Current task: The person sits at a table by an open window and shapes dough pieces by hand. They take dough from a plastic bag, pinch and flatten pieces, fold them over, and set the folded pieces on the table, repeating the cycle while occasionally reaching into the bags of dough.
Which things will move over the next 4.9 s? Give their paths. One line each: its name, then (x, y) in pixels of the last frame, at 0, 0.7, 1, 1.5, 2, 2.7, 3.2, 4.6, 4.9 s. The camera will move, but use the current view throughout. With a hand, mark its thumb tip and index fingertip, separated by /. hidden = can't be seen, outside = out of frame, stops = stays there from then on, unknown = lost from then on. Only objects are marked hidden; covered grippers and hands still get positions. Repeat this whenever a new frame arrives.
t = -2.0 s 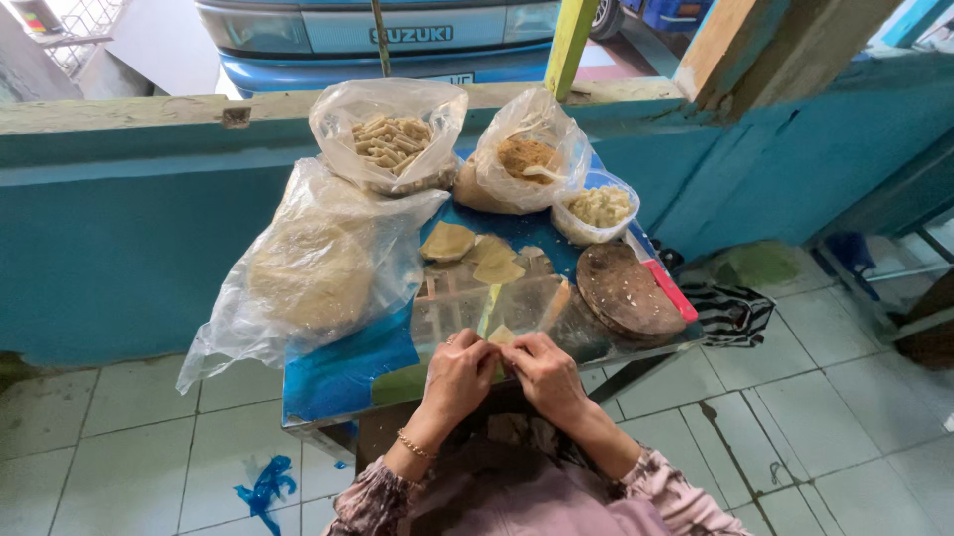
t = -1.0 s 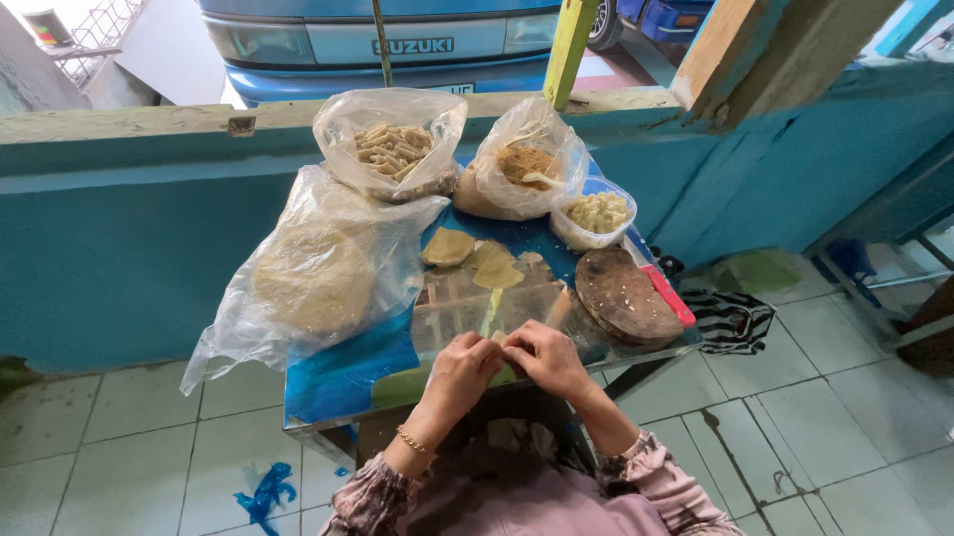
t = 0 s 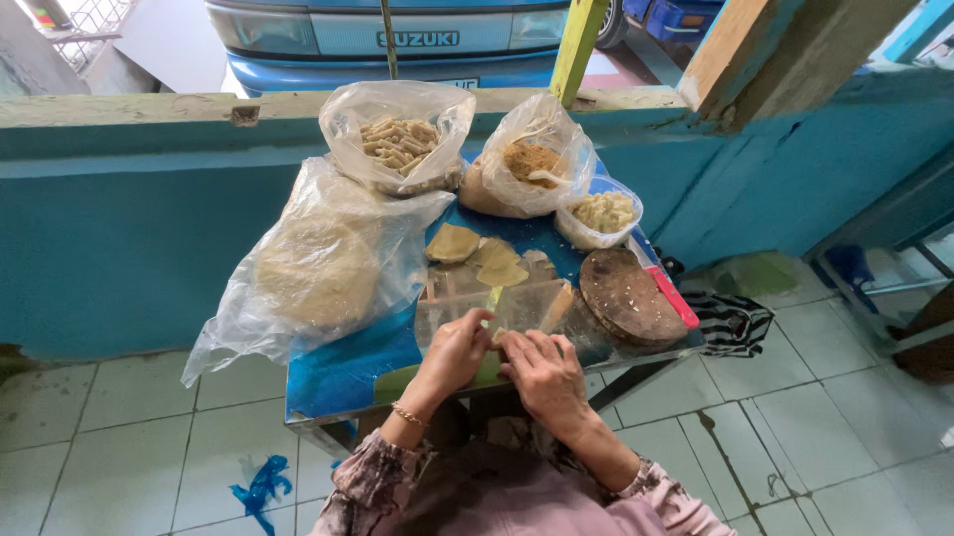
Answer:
thin dough wrapper with filling: (495, 342) (493, 320) (473, 195) hidden hidden hidden hidden hidden hidden
triangular dough wrapper: (502, 271) (502, 271) (502, 271) (502, 271) (496, 262) (499, 328) stops
left hand: (487, 333)/(489, 325) (491, 323)/(485, 320) (483, 318)/(481, 308) (482, 320)/(481, 314) (469, 315)/(469, 311) (483, 356)/(482, 347) stops
right hand: (504, 367)/(506, 336) (504, 325)/(505, 316) (483, 204)/(477, 194) (492, 249)/(489, 240) (501, 268)/(507, 266) (588, 251)/(596, 227) (578, 234)/(584, 223) (568, 238)/(586, 214) (560, 236)/(566, 213)

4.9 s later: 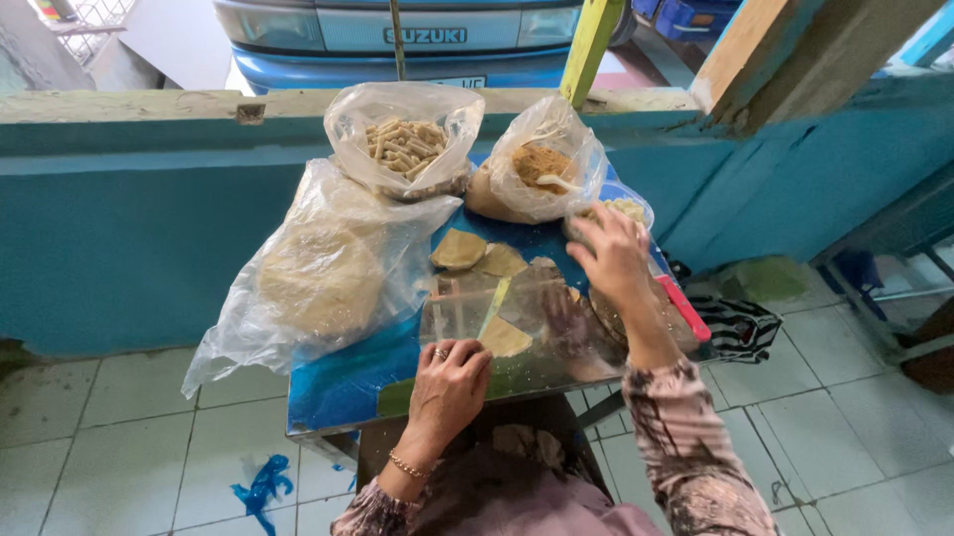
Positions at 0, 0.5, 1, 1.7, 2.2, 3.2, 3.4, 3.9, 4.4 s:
small white plastic spoon: (555, 182) (567, 180) (578, 178) (514, 315) (515, 328) (586, 202) (570, 177) hidden hidden
left hand: (489, 366)/(487, 359) (492, 369)/(490, 361) (491, 360)/(488, 352) (481, 351)/(480, 344) (487, 357)/(494, 338) (484, 350)/(489, 332) (477, 346)/(480, 332) (478, 346)/(470, 345) (480, 349)/(471, 347)
right hand: (568, 241)/(575, 218) (539, 166)/(537, 170) (571, 172)/(575, 168) (527, 312)/(524, 306) (524, 325)/(519, 318) (591, 198)/(592, 197) (570, 164)/(572, 162) (522, 340)/(528, 334) (521, 336)/(526, 331)

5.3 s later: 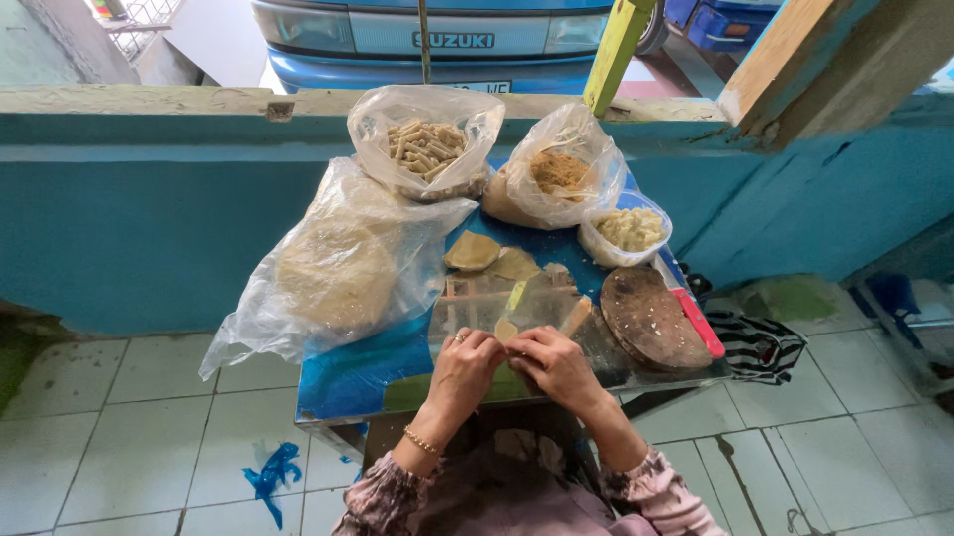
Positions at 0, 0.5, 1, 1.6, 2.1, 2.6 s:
triangular dough wrapper: (505, 335) (505, 332) (504, 333) (505, 323) (504, 316) (503, 302)
left hand: (502, 355)/(499, 354) (503, 335)/(495, 333) (499, 339)/(497, 339) (502, 331)/(497, 330) (499, 320)/(499, 319) (497, 312)/(492, 312)
right hand: (515, 362)/(512, 345) (512, 335)/(513, 326) (506, 330)/(509, 323) (510, 326)/(511, 320) (504, 338)/(506, 309) (507, 316)/(507, 306)

